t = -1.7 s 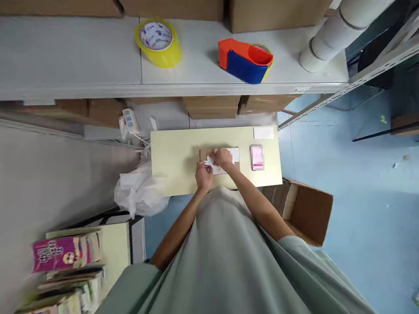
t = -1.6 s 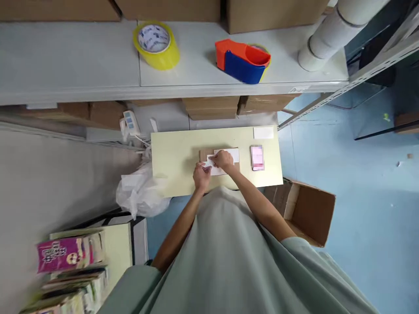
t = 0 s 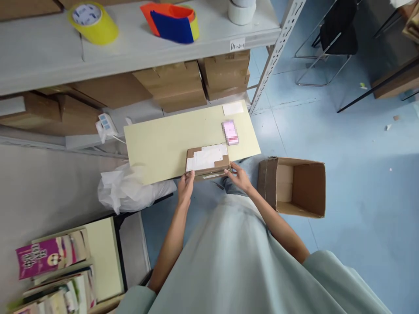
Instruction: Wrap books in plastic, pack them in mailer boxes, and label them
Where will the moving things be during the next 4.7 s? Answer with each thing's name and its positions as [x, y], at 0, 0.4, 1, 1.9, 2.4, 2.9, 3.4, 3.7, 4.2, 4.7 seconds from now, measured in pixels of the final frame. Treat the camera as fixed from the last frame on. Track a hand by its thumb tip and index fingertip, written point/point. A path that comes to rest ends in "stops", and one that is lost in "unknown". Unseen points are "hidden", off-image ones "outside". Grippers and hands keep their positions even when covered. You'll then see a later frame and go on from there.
small labeled cardboard mailer box: [208, 161] [243, 186] [283, 183] [272, 170] [264, 159] [248, 138] [257, 149] [248, 140] [251, 146] [250, 139]
large open cardboard carton: [293, 187] [293, 187] [293, 187] [296, 179] [292, 161] [280, 140] [279, 138] [277, 136] [275, 134] [278, 137]

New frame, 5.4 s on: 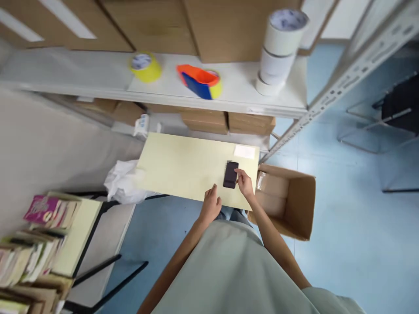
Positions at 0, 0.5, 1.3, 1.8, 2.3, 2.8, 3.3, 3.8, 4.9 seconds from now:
small pink book with tree picture: hidden outside outside outside [7, 267] [33, 266] [70, 229] [132, 172] [138, 166]
left hand: [218, 197]/[219, 183] [150, 231]/[150, 221] [40, 298]/[43, 289] outside outside outside/[30, 278] [34, 251]/[65, 241] [103, 182]/[117, 182] [110, 167]/[126, 165]
right hand: [239, 174]/[236, 170] [226, 173]/[225, 168] [39, 241]/[59, 226] outside/[5, 259] outside/[11, 259] outside/[27, 267] [44, 241]/[69, 237] [120, 179]/[133, 182] [118, 167]/[131, 171]

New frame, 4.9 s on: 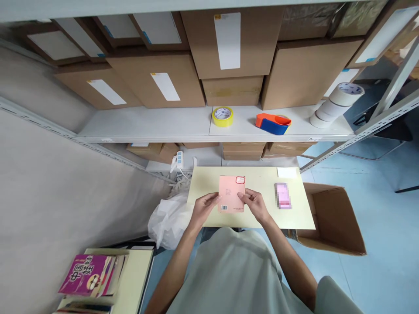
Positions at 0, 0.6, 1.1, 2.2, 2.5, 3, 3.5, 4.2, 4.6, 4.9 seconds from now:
small pink book with tree picture: [231, 194] [222, 195] [225, 194] [220, 195] [218, 194] [218, 195] [218, 188] [219, 192] [201, 195] [206, 195]
left hand: [221, 196]/[220, 194] [220, 200]/[221, 199] [220, 201]/[219, 192] [205, 201]/[203, 200] [202, 198]/[205, 196] [206, 194]/[205, 199] [206, 191]/[210, 189] [211, 199]/[208, 189] [208, 202]/[210, 194] [207, 203]/[207, 194]
right hand: [239, 193]/[236, 197] [233, 195]/[233, 191] [228, 195]/[227, 200] [231, 196]/[230, 194] [231, 195]/[230, 188] [227, 192]/[230, 198] [230, 192]/[228, 190] [228, 195]/[229, 193] [200, 215]/[201, 217] [210, 207]/[210, 208]

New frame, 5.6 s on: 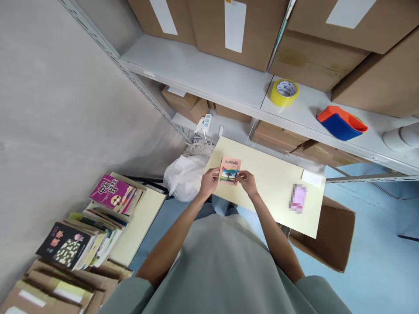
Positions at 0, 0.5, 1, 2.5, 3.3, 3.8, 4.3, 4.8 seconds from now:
small pink book with tree picture: [229, 170] [220, 149] stops
translucent plastic wrapping sheet: hidden [200, 175] [195, 174] [251, 180] [266, 185] [255, 177] [252, 175] [252, 174]
left hand: [219, 177]/[223, 169] [201, 180]/[202, 166] [195, 176]/[203, 172] [239, 164]/[232, 161] [241, 175]/[237, 178] [230, 163]/[229, 163] [228, 164]/[225, 165] [231, 170]/[228, 162]
right hand: [236, 174]/[237, 174] [226, 175]/[228, 174] [205, 173]/[208, 181] [287, 187]/[286, 196] [293, 188]/[286, 196] [281, 188]/[280, 192] [277, 185]/[278, 190] [274, 187]/[275, 184]

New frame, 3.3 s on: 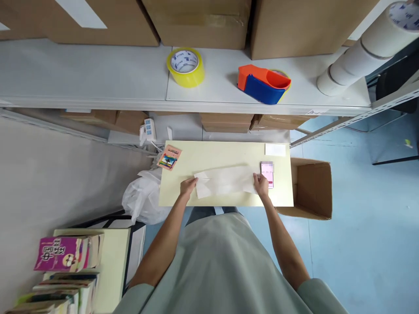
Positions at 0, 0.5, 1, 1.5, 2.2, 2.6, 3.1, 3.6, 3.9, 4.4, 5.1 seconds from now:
small pink book with tree picture: [170, 158] [170, 158] [170, 158] [170, 158] [170, 158] [170, 158] [170, 158] [170, 158] [170, 158] [194, 164] [231, 173]
translucent plastic wrapping sheet: [225, 181] [214, 174] [212, 173] [210, 173] [210, 173] [214, 172] [210, 171] stops
left hand: [201, 177]/[198, 182] [183, 169]/[185, 169] [184, 170]/[183, 172] [190, 175]/[184, 168] [201, 189]/[204, 191] [206, 190]/[207, 189] [214, 176]/[212, 164] [206, 179]/[202, 166] [191, 168]/[186, 157] unknown
right hand: [255, 171]/[254, 180] [249, 173]/[250, 177] [245, 171]/[247, 175] [241, 175]/[241, 171] [238, 188]/[235, 188] [234, 191]/[236, 189] [214, 173]/[219, 163] [227, 176]/[235, 164] [224, 177]/[233, 163] [200, 182]/[209, 167] [235, 180]/[235, 178]

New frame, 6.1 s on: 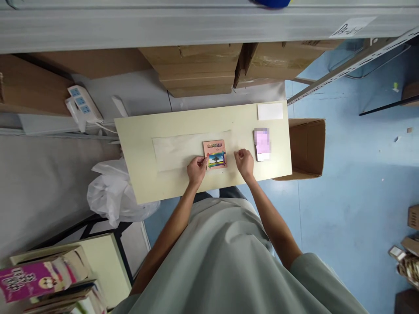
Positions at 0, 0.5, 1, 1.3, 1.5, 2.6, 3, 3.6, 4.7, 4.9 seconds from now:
small pink book with tree picture: [215, 154] [209, 156] [211, 154] [211, 153] [211, 153] [195, 156] [195, 158] [192, 152] [171, 155] [174, 154]
translucent plastic wrapping sheet: [192, 152] [188, 155] [186, 154] [184, 157] [183, 158] [177, 158] [175, 158] [173, 159] [160, 157] [158, 155]
left hand: [207, 157]/[206, 160] [205, 160]/[205, 158] [213, 166]/[215, 159] [223, 162]/[213, 157] [220, 163]/[216, 158] [191, 170]/[185, 172] [190, 167]/[184, 156] [204, 169]/[192, 154] [168, 171]/[152, 161] [165, 166]/[161, 154]
right hand: [235, 151]/[236, 155] [210, 154]/[213, 158] [211, 149]/[210, 147] [211, 150]/[209, 147] [222, 151]/[209, 150] [195, 142]/[193, 135] [200, 158]/[190, 151] [206, 154]/[191, 154] [176, 144]/[178, 132] [180, 157]/[182, 146]

